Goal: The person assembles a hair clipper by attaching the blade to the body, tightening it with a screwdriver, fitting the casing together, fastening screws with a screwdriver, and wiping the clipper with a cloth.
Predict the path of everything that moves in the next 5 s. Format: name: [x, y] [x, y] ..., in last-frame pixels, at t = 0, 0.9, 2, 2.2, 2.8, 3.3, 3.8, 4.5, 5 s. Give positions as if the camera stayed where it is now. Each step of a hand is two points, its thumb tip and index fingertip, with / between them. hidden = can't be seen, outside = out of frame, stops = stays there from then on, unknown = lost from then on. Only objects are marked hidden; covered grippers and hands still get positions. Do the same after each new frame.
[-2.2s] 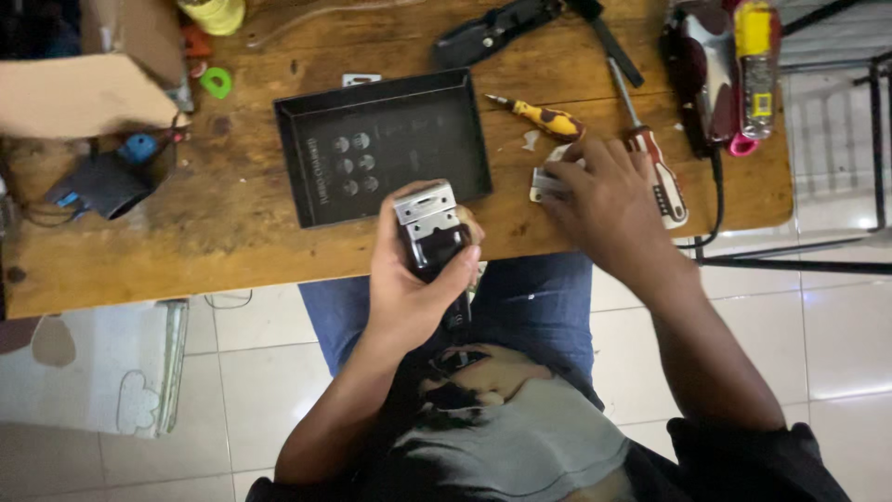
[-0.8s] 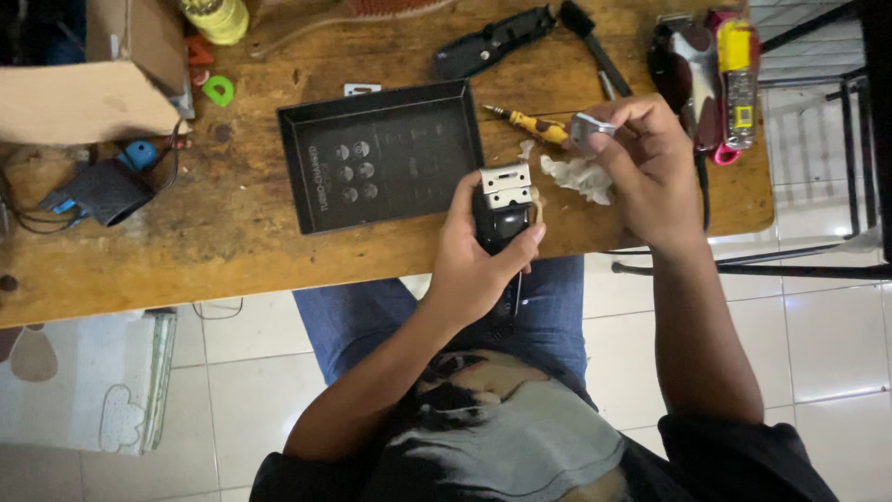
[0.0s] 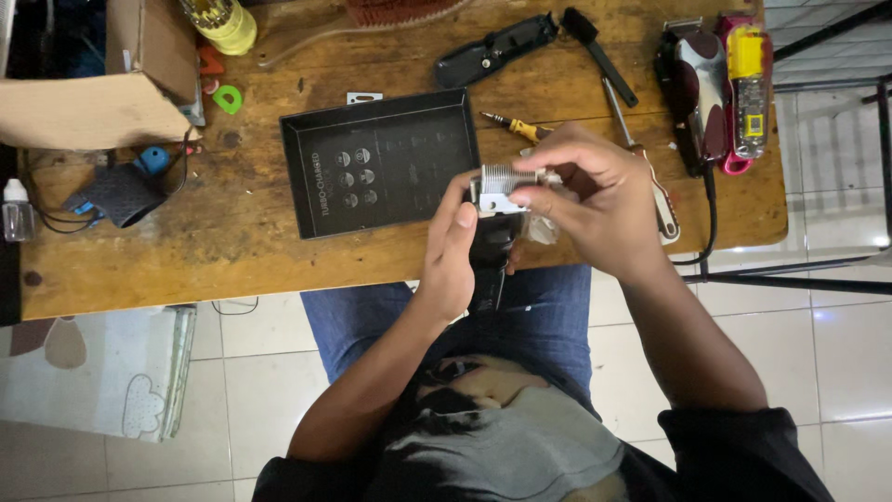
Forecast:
black hair clipper body: [492, 248] [482, 269] [486, 282] [485, 283] [458, 269] [478, 288] [472, 291] [440, 282] [423, 269]
silver toothed clipper blade: [506, 190] [486, 218] [488, 227] [481, 231] [439, 216] [467, 238] [464, 242] [423, 230] [407, 221]
crumpled white tissue: [545, 216] [535, 238] [559, 177] stops
left hand: [467, 203]/[499, 181] [480, 226]/[496, 203] [485, 244]/[498, 215] [480, 243]/[495, 215] [440, 228]/[457, 197] [469, 252]/[480, 217] [464, 255]/[477, 222] [422, 243]/[437, 215] [404, 230]/[424, 206]
right hand: [517, 200]/[521, 167] [533, 214]/[521, 183] [520, 224]/[513, 193] [513, 231]/[504, 200] [622, 204]/[651, 152] [497, 237]/[489, 200] [490, 242]/[487, 207] [635, 116]/[651, 103] [588, 98]/[597, 87]

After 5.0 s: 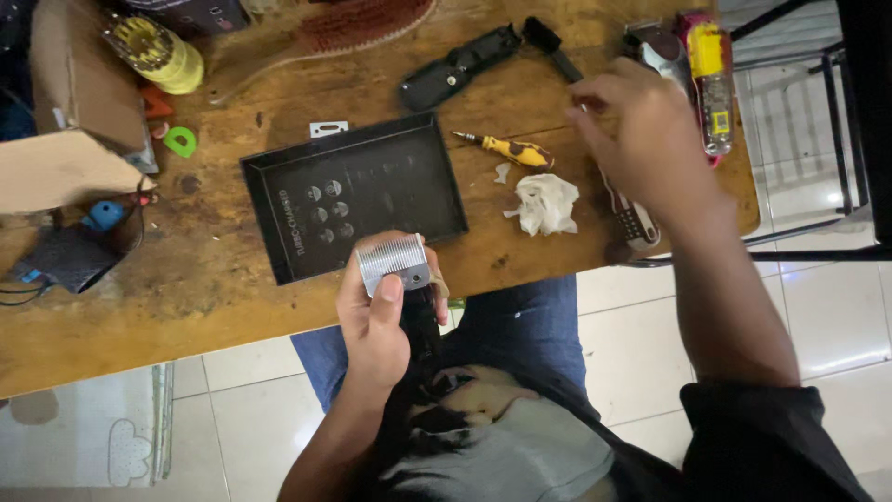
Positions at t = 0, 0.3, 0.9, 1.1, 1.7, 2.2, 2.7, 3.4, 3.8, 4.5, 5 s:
black hair clipper body: [417, 315] [415, 306] [408, 303] [407, 305] [408, 312] [436, 317] [442, 325] [439, 326] [436, 326] [433, 327] [428, 324]
silver toothed clipper blade: [394, 265] [392, 256] [391, 254] [390, 255] [390, 260] [422, 265] [430, 270] [426, 267] [420, 267] [419, 270] [413, 266]
small silver screw: hidden hidden hidden hidden [512, 111] [486, 285] [440, 292] [438, 286] [434, 283] [430, 285] [427, 287]
left hand: [393, 278]/[411, 244] [395, 266]/[409, 236] [390, 265]/[408, 236] [389, 265]/[406, 238] [390, 271]/[406, 241] [421, 280]/[433, 247] [431, 285]/[441, 252] [435, 282]/[436, 249] [427, 281]/[430, 250] [423, 286]/[426, 252] [413, 284]/[425, 253]
right hand: [573, 112]/[581, 99] [538, 122]/[543, 107] [456, 80]/[456, 71] [463, 83]/[461, 76] [531, 104]/[524, 96] [497, 291]/[495, 276] [452, 307]/[445, 297] [451, 296]/[449, 284] [447, 289]/[452, 275] [441, 294]/[444, 284] [449, 295]/[441, 280]

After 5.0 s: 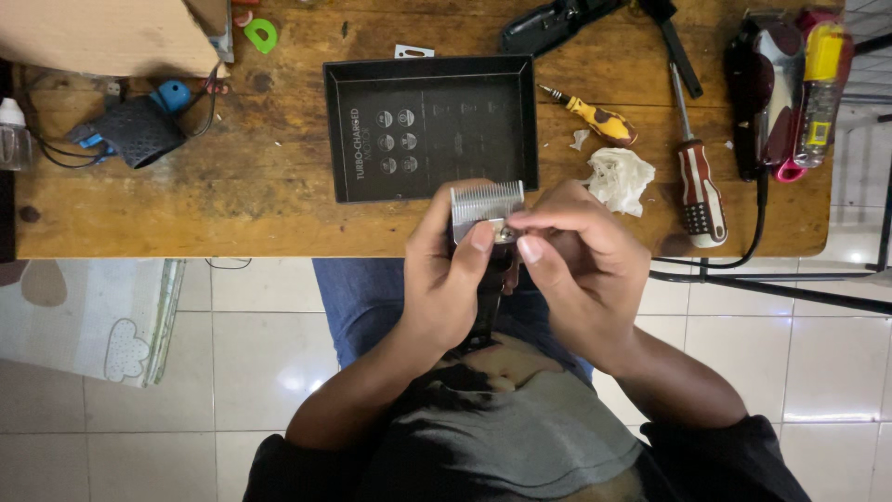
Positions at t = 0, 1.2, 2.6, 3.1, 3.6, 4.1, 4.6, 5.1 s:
black hair clipper body: [492, 272] [489, 258] [459, 258] [476, 268] [483, 268] [452, 266] [486, 266] [491, 270]
silver toothed clipper blade: [488, 211] [478, 199] [434, 185] [455, 198] [463, 197] [424, 190] [469, 201] [475, 201]
stars-and-stripes screwdriver: [698, 179] [786, 177] [811, 203] outside [577, 322] [728, 223] [693, 330] [615, 338]
small silver screw: [505, 231] [499, 218] [461, 209] [483, 219] [492, 219] [453, 213] [496, 223] [502, 223]
left hand: [488, 227]/[500, 200] [480, 210]/[493, 184] [424, 206]/[466, 163] [455, 218]/[474, 175] [465, 222]/[471, 171] [410, 218]/[448, 174] [469, 222]/[479, 173] [476, 228]/[484, 186]
right hand: [525, 244]/[522, 227] [755, 191]/[784, 168] [734, 172]/[750, 166] [791, 352]/[817, 291] [502, 260]/[530, 246] [671, 191]/[703, 201] [595, 280]/[622, 258] [520, 265]/[566, 260]

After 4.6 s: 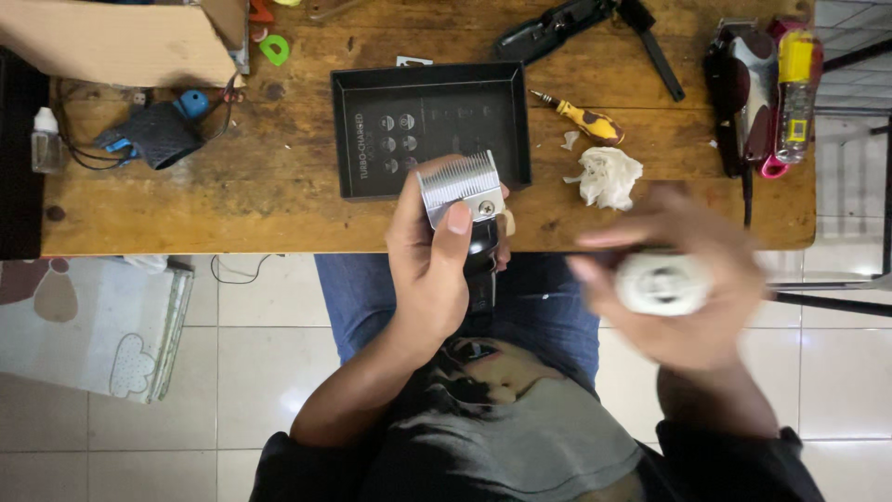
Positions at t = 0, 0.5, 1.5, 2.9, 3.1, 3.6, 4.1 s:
stars-and-stripes screwdriver: [655, 279] [589, 280] [585, 278] [591, 271] [585, 260] [606, 249] [691, 247]
right hand: [578, 261]/[602, 239] [509, 246]/[549, 237] [509, 243]/[549, 238] [510, 264]/[553, 247] [502, 241]/[546, 232] [522, 248]/[564, 244] [626, 312]/[667, 274]

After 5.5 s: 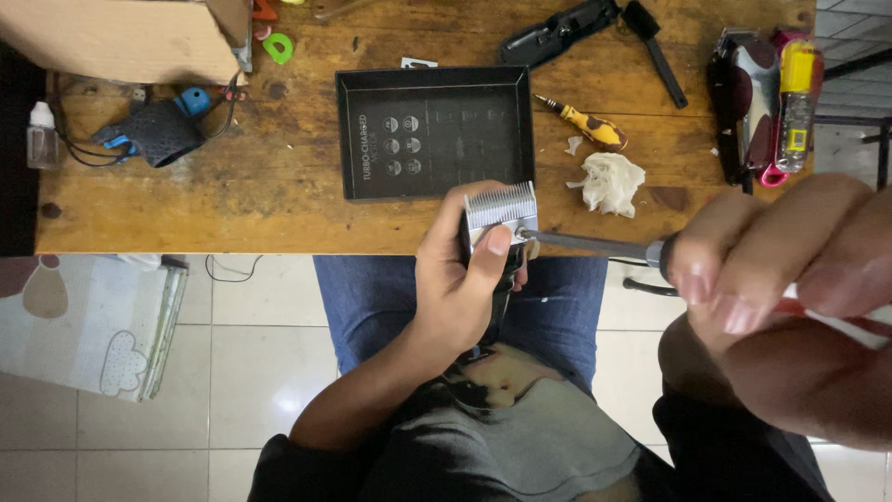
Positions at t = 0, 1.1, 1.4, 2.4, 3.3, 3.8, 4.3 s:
black hair clipper body: [505, 272] [499, 259] [503, 259] [507, 278] [513, 311] [514, 306] [494, 293]
silver toothed clipper blade: [502, 215] [496, 199] [501, 203] [512, 226] [532, 261] [530, 256] [509, 239]
stars-and-stripes screwdriver: [753, 279] [718, 273] [728, 293] [726, 336] [781, 386] [778, 385] [787, 361]
small silver screw: [521, 233] [515, 220] [520, 224] [529, 246] [551, 279] [547, 274] [528, 257]
left hand: [506, 230]/[512, 199] [500, 214]/[506, 198] [502, 217]/[509, 199] [513, 235]/[524, 224] [533, 301]/[524, 230] [533, 292]/[526, 225] [516, 270]/[503, 211]
right hand: [871, 379]/[824, 313] [771, 262]/[727, 336] [865, 235]/[734, 265] [865, 383]/[761, 331] [873, 415]/[851, 334] [819, 410]/[838, 341] [751, 406]/[801, 348]

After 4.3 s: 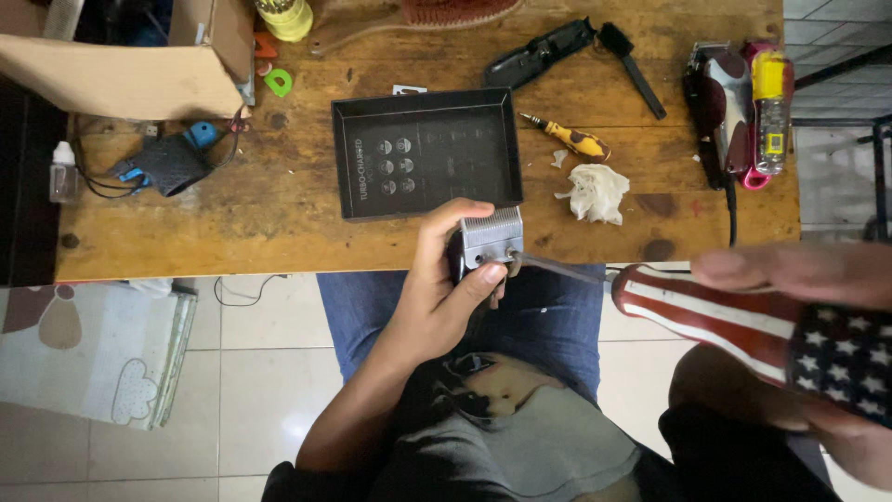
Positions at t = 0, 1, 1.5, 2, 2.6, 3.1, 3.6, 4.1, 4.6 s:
black hair clipper body: [481, 290] [470, 288] [467, 284] [453, 281] [442, 273] [444, 277] [462, 289] [475, 296] [480, 298]
silver toothed clipper blade: [492, 237] [466, 231] [460, 230] [451, 225] [446, 220] [444, 221] [474, 239] [479, 243] [482, 243]
stars-and-stripes screwdriver: [732, 323] [701, 154] [636, 170] [629, 174] stops
small silver screw: [511, 254] [483, 245] [478, 244] [468, 240] [462, 235] [461, 234] [491, 253] hidden hidden
small silver screw: hidden hidden hidden hidden hidden [544, 50] [526, 189] [477, 265] [477, 266]
left hand: [501, 268]/[485, 211] [469, 255]/[455, 200] [464, 254]/[452, 204] [456, 251]/[444, 200] [449, 243]/[440, 195] [449, 242]/[439, 195] [469, 278]/[466, 213] [468, 276]/[480, 217] [465, 272]/[488, 218]
right hand: [719, 378]/[761, 320] [690, 164]/[758, 167] [630, 183]/[650, 166] [548, 57]/[549, 48] [550, 63]/[553, 55] [546, 45]/[551, 37] [539, 168]/[547, 166] [488, 278]/[489, 255] [492, 277]/[487, 252]

